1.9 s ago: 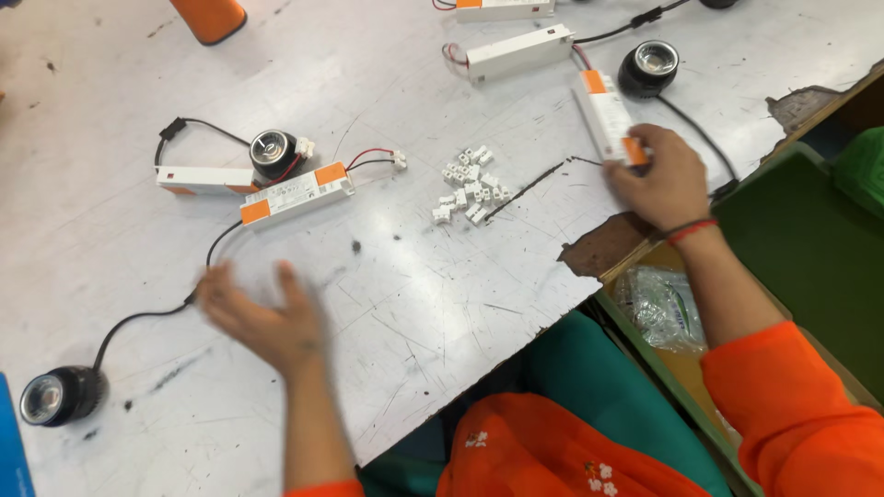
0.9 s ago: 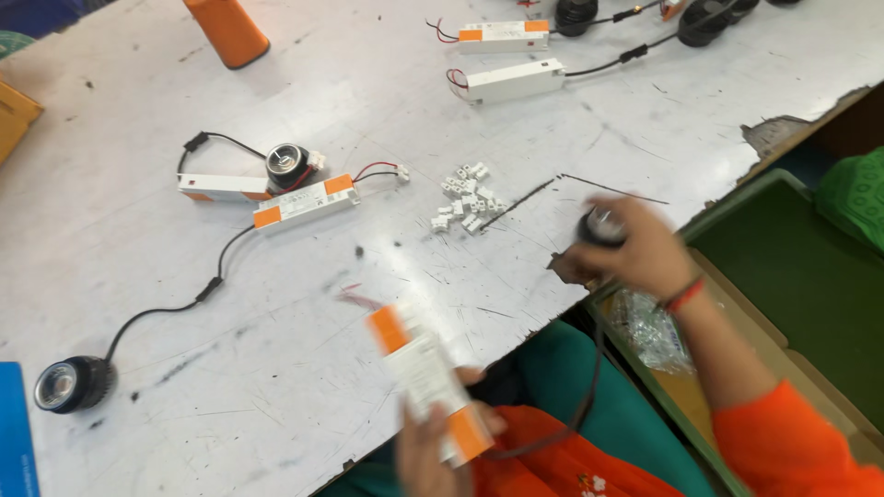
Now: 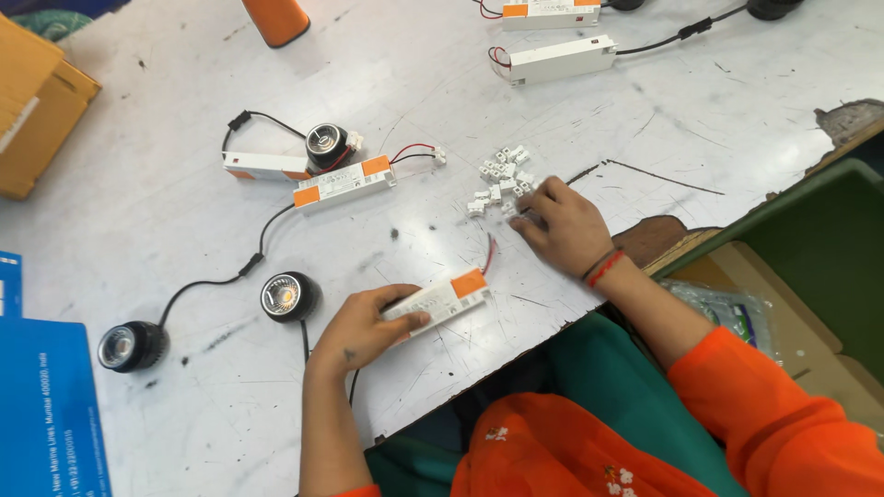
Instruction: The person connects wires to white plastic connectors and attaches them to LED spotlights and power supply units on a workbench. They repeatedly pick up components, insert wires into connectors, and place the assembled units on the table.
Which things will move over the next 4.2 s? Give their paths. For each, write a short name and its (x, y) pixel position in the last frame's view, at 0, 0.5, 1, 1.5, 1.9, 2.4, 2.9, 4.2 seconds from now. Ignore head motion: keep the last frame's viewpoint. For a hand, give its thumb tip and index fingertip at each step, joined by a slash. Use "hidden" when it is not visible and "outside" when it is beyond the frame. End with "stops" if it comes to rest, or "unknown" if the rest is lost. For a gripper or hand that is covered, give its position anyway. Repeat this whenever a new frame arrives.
white and orange LED driver: (439, 301) (390, 300) (351, 312) (337, 303) (336, 309) (339, 307) (341, 299) (339, 283)
white plastic connector: hidden (495, 216) (485, 232) (442, 227) (441, 234) (447, 239) (444, 239) (445, 224)
left hand: (427, 319)/(420, 296) (469, 219)/(456, 222) (438, 253)/(443, 258) (419, 250)/(426, 243) (430, 258)/(433, 254) (438, 258)/(439, 255) (438, 254)/(431, 262) (431, 237)/(420, 246)
right hand: (512, 223)/(520, 207) (488, 231)/(495, 206) (484, 248)/(483, 219) (458, 230)/(451, 221) (457, 226)/(443, 222) (460, 232)/(473, 213) (456, 235)/(471, 214) (457, 226)/(443, 219)

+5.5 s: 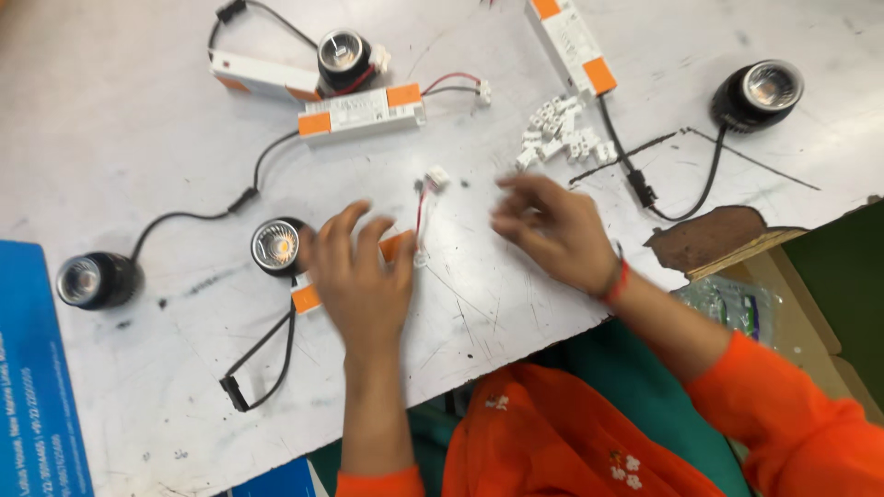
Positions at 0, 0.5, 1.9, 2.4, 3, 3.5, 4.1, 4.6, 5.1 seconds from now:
white and orange LED driver: (352, 273) (292, 166) (243, 152) stops
black LED spotlight: (283, 246) (214, 161) (180, 142) stops
white and orange LED driver: (572, 44) (572, 44) (536, 43) (477, 152) (413, 271) (379, 267) (371, 255) (361, 263) (362, 255)
black LED spotlight: (758, 95) (757, 101) (412, 141) (298, 209) (176, 281) stops
white plastic connector: hidden hidden hidden hidden hidden hidden (489, 120) (493, 119) (498, 147)
left hand: (414, 233)/(388, 222) (325, 162)/(282, 134) (358, 120)/(427, 105) unknown
right hand: (502, 227)/(504, 187) (701, 131)/(751, 69) (517, 61)/(553, 20) unknown

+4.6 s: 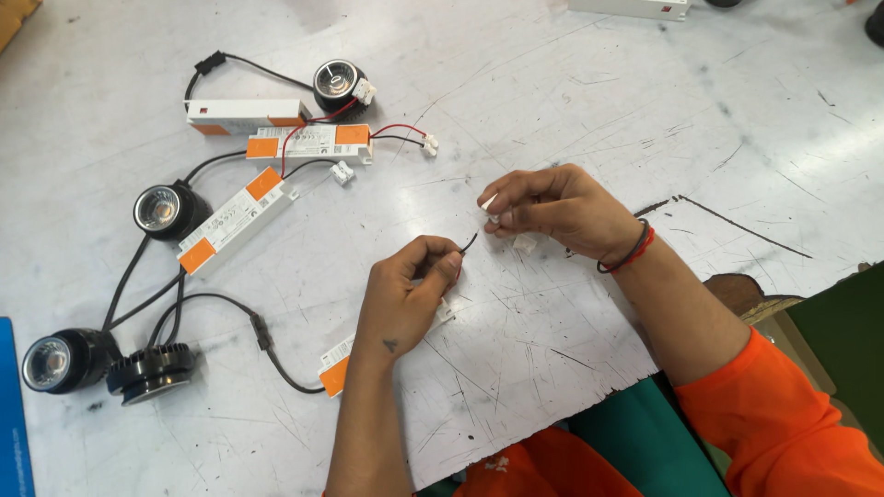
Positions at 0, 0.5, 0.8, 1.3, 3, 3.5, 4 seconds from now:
white plastic connector: (490, 207) (495, 232) (491, 233) (493, 230) (447, 228) (428, 212) (450, 209)
left hand: (456, 256)/(459, 258) (462, 250)/(464, 249) (464, 253)/(466, 253) (462, 252)/(464, 253) (441, 278)/(430, 268) unknown
right hand: (509, 219)/(492, 210) (506, 214)/(488, 214) (505, 218)/(493, 214) (502, 222)/(505, 208) (461, 238)/(445, 219) (436, 223)/(425, 210) (456, 231)/(438, 206)

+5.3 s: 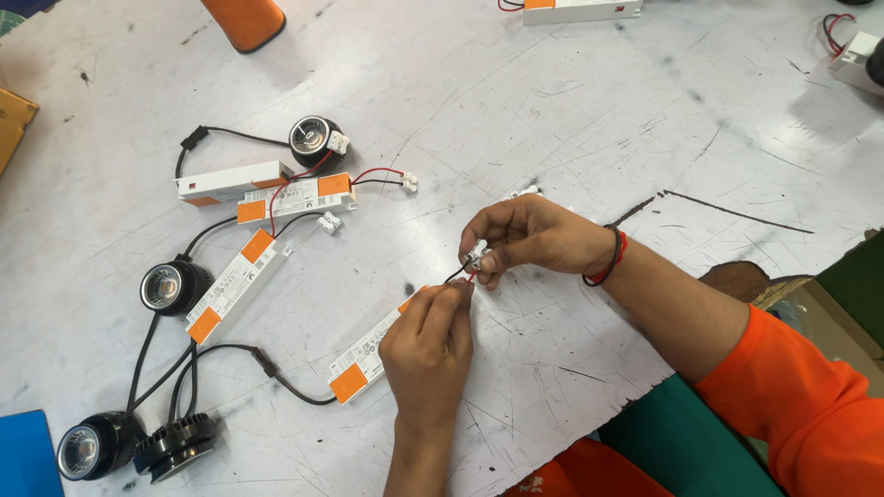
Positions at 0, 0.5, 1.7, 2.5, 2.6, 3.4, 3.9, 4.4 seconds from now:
left hand: (461, 291)/(460, 290) (460, 292)/(457, 288) (458, 285)/(458, 272) (471, 283)/(466, 275) (471, 282)/(467, 275) (468, 280)/(464, 276) (466, 281)/(461, 276) (462, 274)/(456, 269)

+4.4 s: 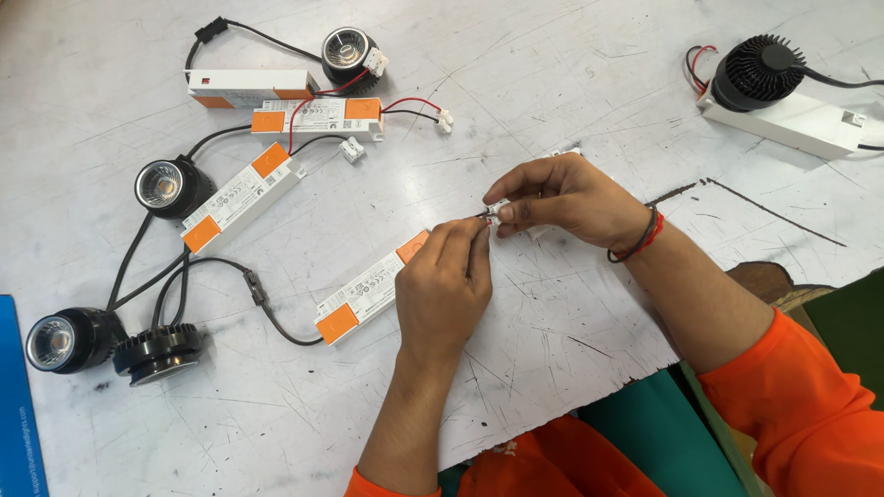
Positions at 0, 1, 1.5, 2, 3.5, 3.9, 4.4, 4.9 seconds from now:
white and orange LED driver: (373, 289) (368, 289) (370, 292) (374, 292) (386, 294) (374, 310) (318, 305) (219, 286)
white plastic connector: (497, 211) (491, 212) (493, 215) (493, 209) (502, 199) (501, 191) (331, 168) (331, 168)
left hand: (486, 228)/(479, 223) (475, 228)/(470, 225) (489, 236)/(482, 234) (485, 230)/(478, 225) (496, 233)/(468, 210) (480, 235)/(465, 247) (394, 210)/(353, 180) (371, 200)/(352, 155)
right hand: (509, 211)/(490, 201) (505, 220)/(483, 203) (503, 222)/(480, 212) (502, 216)/(480, 206) (513, 175)/(491, 189) (512, 172)/(494, 179) (555, 120)/(545, 125) (572, 108)/(555, 119)

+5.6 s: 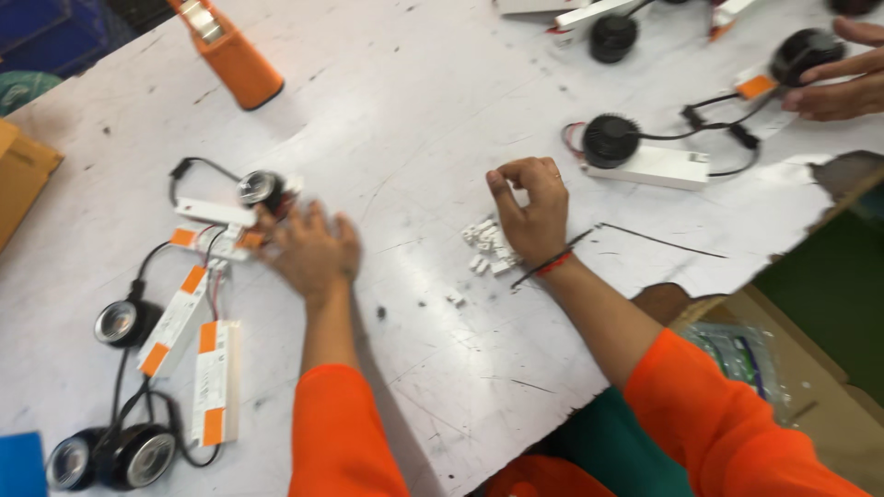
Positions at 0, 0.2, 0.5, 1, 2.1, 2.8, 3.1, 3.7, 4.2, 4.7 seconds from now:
white and orange LED driver: (648, 167) (648, 167) (648, 167) hidden (577, 274) (636, 362) (618, 389) (448, 439) (429, 412) (322, 332)
black finned LED spotlight: (610, 141) (611, 140) (604, 150) (589, 177) outside outside outside outside outside outside
white and orange LED driver: (218, 242) (209, 247) (202, 257) stops
black LED spotlight: (264, 192) (241, 202) stops
white plastic connector: hidden hidden hidden hidden hidden (529, 326) (529, 326) (529, 326) (523, 307) (424, 260)
left hand: (339, 212)/(312, 193) (316, 253)/(296, 234) (340, 339)/(329, 329) (458, 338)/(434, 307) outside/(469, 481) outside (306, 477)/(258, 470) outside (533, 411)/(513, 387) (401, 301)/(399, 294)
right hand: (490, 169)/(498, 173) (527, 157)/(551, 129) (571, 183)/(584, 123) (535, 232)/(583, 139) (672, 345)/(690, 341) (659, 389)/(702, 388) (565, 447)/(588, 416) outside (524, 312)/(543, 289) (434, 275)/(440, 249)

